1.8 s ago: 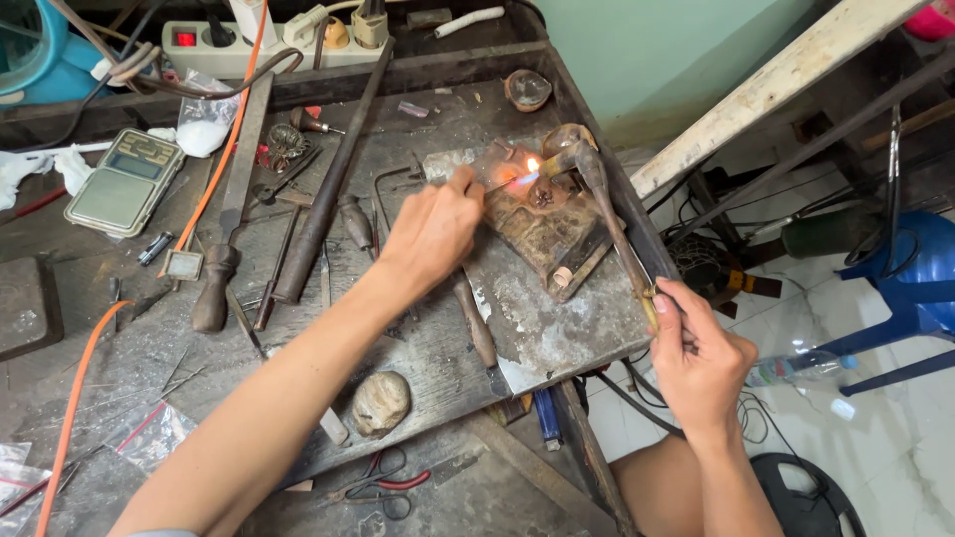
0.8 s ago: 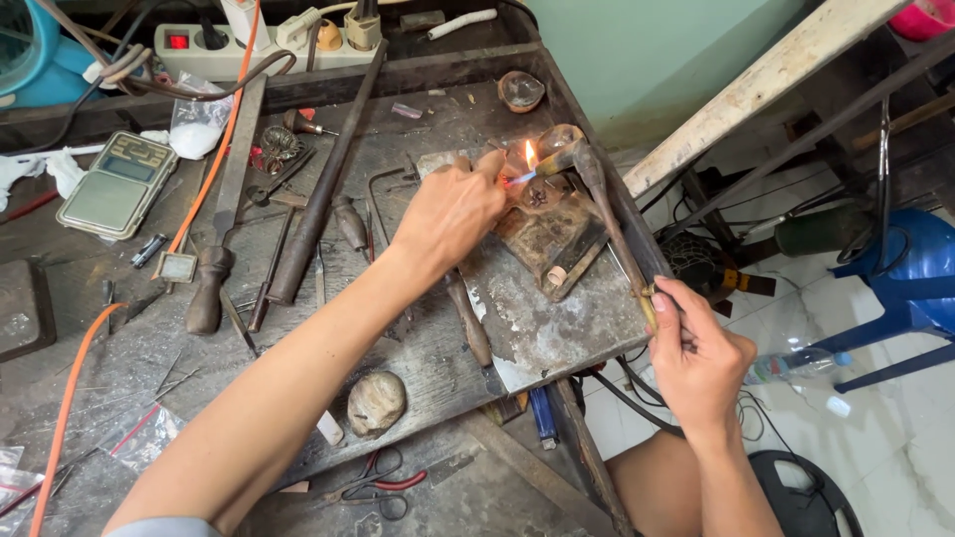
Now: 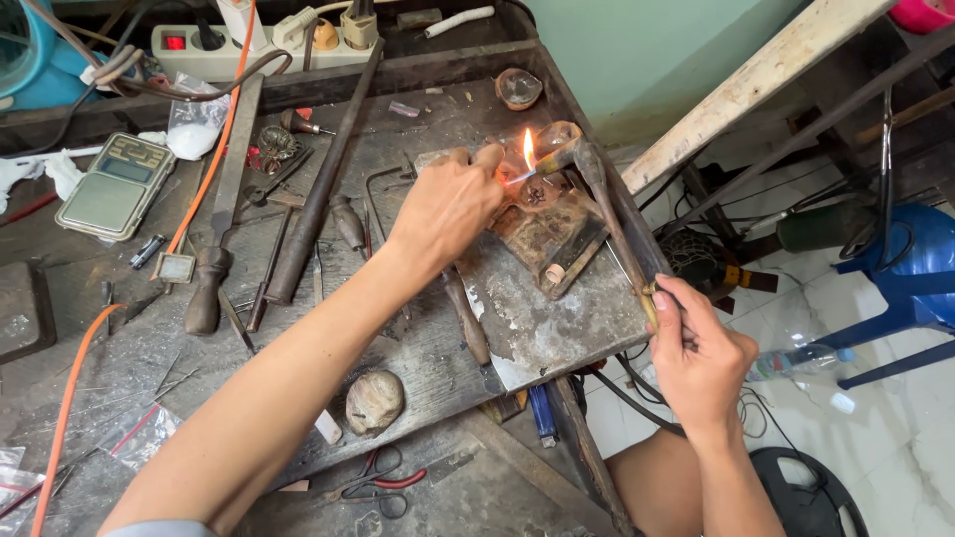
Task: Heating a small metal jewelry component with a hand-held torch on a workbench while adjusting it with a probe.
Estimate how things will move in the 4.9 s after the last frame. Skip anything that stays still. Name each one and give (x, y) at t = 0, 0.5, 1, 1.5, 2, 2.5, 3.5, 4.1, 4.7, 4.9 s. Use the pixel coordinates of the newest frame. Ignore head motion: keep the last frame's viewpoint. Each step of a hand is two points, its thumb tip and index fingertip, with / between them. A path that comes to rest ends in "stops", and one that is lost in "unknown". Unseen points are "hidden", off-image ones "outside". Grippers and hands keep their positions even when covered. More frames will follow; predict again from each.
hand-held gas torch: (610, 219) (610, 220) (611, 219) (610, 218) (610, 218) (608, 218) (596, 214) (594, 215) stops
steel tweezers (probe): hidden hidden hidden hidden (485, 183) (482, 188) (474, 188) (431, 260) (385, 339) (385, 339)
left hand: (478, 206)/(473, 196) (481, 198)/(478, 192) (482, 191)/(480, 191) (475, 188)/(472, 182) (454, 213)/(459, 203) (449, 216)/(453, 206) (441, 210)/(448, 208) (391, 332)/(394, 338) (451, 474)/(464, 435) (487, 534)/(499, 497)
right hand: (664, 298)/(655, 282) (662, 298)/(654, 282) (663, 297)/(655, 281) (661, 296)/(653, 280) (662, 298)/(653, 280) (660, 298)/(653, 281) (646, 288)/(638, 270) (647, 289)/(636, 274) (638, 294)/(638, 276) (638, 294)/(638, 276)

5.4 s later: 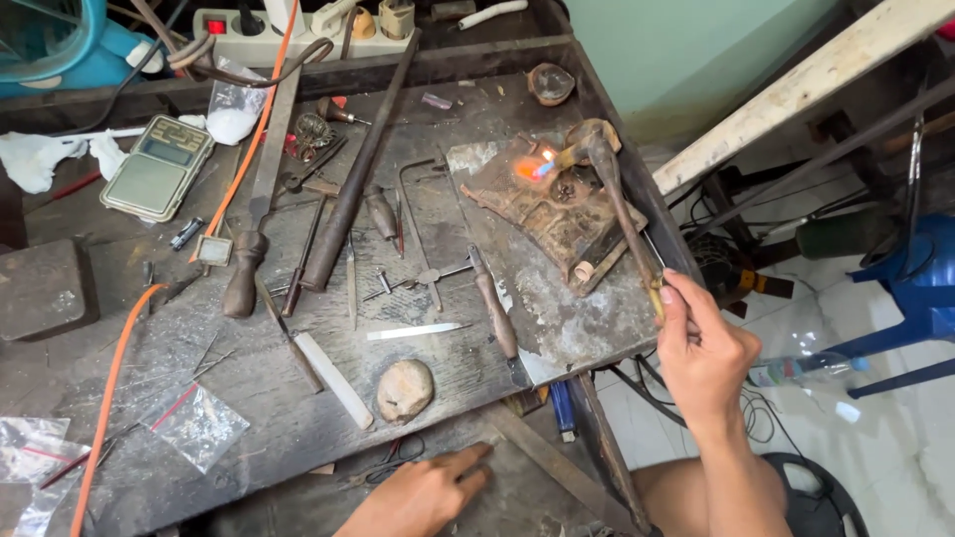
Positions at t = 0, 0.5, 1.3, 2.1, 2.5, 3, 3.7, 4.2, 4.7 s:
left hand: (452, 496)/(481, 476) (424, 473)/(459, 450) (416, 399)/(410, 377) (411, 406)/(407, 387) (406, 409)/(402, 387) (407, 411)/(402, 389) (405, 408)/(400, 385) (400, 414)/(400, 392) (392, 408)/(398, 388)

